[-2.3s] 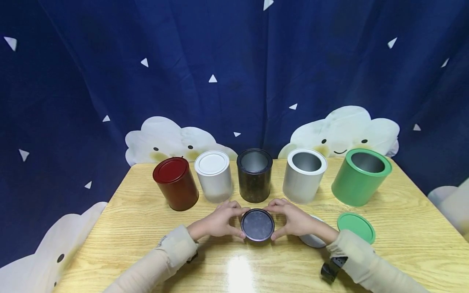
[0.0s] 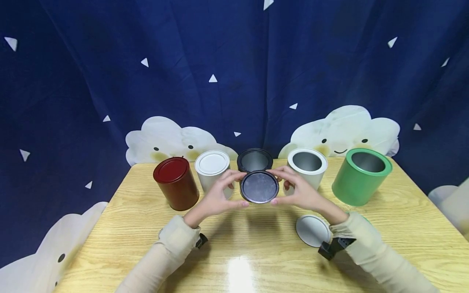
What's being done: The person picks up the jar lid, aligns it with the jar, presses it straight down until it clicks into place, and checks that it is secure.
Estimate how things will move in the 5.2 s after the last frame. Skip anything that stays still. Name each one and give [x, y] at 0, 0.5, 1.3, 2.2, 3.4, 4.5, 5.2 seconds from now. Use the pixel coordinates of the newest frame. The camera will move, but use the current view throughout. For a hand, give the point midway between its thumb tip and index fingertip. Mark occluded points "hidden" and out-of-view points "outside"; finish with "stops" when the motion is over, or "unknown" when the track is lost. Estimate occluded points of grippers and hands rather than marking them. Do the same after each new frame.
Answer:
black jar lid: [259, 187] [260, 179] [259, 162] [257, 152] [256, 159] stops
left hand: [249, 189] [251, 180] [250, 163] [249, 153] [248, 160] stops
right hand: [271, 186] [271, 179] [270, 162] [267, 152] [266, 159] stops

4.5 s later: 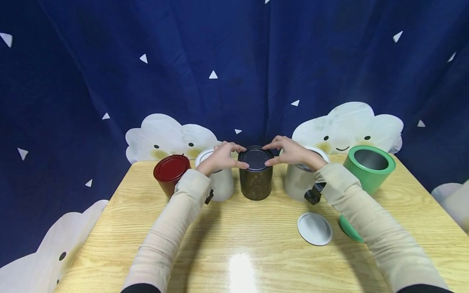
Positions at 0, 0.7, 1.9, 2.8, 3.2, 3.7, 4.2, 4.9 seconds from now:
left hand: [249, 159] [249, 157] [249, 161] [264, 178] [273, 185] [284, 195] [296, 201] [308, 206]
right hand: [267, 157] [268, 155] [281, 159] [302, 174] [313, 180] [327, 188] [333, 193] [330, 203]

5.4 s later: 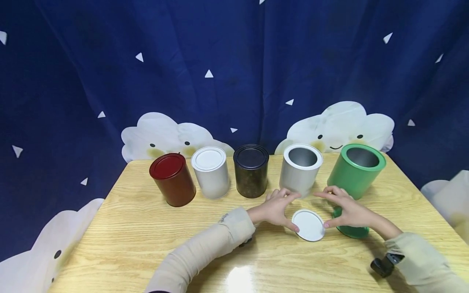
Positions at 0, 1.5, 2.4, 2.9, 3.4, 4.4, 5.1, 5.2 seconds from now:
silver-white jar lid: [309, 225] [308, 225] [309, 222] [309, 222] [312, 221] [312, 207] [312, 194] [311, 192]
left hand: [302, 212] [299, 225] [302, 219] [302, 218] [302, 217] [298, 204] [301, 192] [301, 190]
right hand: [320, 210] [316, 223] [319, 221] [320, 220] [321, 219] [324, 207] [323, 195] [322, 193]

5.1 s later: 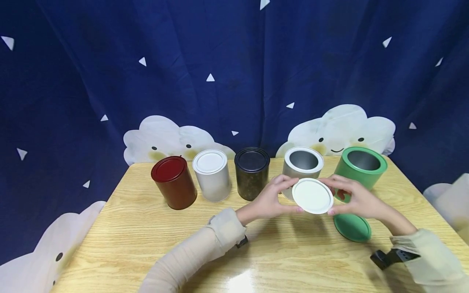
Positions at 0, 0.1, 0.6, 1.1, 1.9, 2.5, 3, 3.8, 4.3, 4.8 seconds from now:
silver-white jar lid: [313, 196] [312, 194] [312, 185] [313, 175] [308, 163] [306, 153] [305, 153] [303, 157] stops
left hand: [302, 195] [302, 192] [301, 183] [302, 174] [298, 162] [299, 153] [297, 154] [297, 158] stops
right hand: [324, 197] [323, 195] [323, 186] [324, 177] [318, 164] [316, 154] stops

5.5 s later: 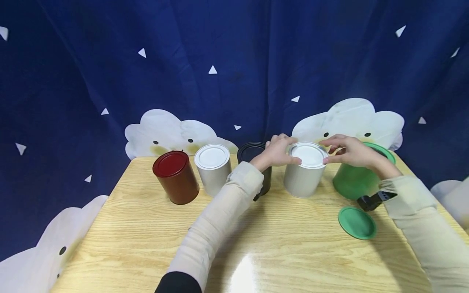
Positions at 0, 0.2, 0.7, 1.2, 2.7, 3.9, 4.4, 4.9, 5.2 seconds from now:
left hand: [301, 150] [301, 151] [305, 157] [313, 168] [351, 204] [348, 223] [346, 223] [347, 223] [349, 220]
right hand: [323, 152] [328, 152] [335, 158] [347, 166] [369, 210] [364, 223] [363, 223] [365, 223] [368, 221]

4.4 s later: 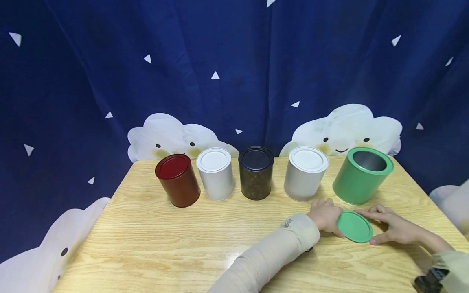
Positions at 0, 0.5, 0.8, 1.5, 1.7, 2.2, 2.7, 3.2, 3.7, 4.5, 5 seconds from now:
green jar lid: [355, 226] [356, 227] [358, 224] [363, 219] [366, 215] [370, 206] [375, 197] [381, 182] [380, 171] [380, 159] [375, 159]
left hand: [346, 226] [347, 226] [348, 224] [355, 215] [357, 212] [360, 202] [364, 192] [367, 179] [366, 168] [367, 157] [364, 158]
right hand: [362, 226] [364, 226] [368, 224] [373, 217] [374, 214] [380, 206] [385, 197] [389, 182] [390, 170] [388, 158] [383, 158]

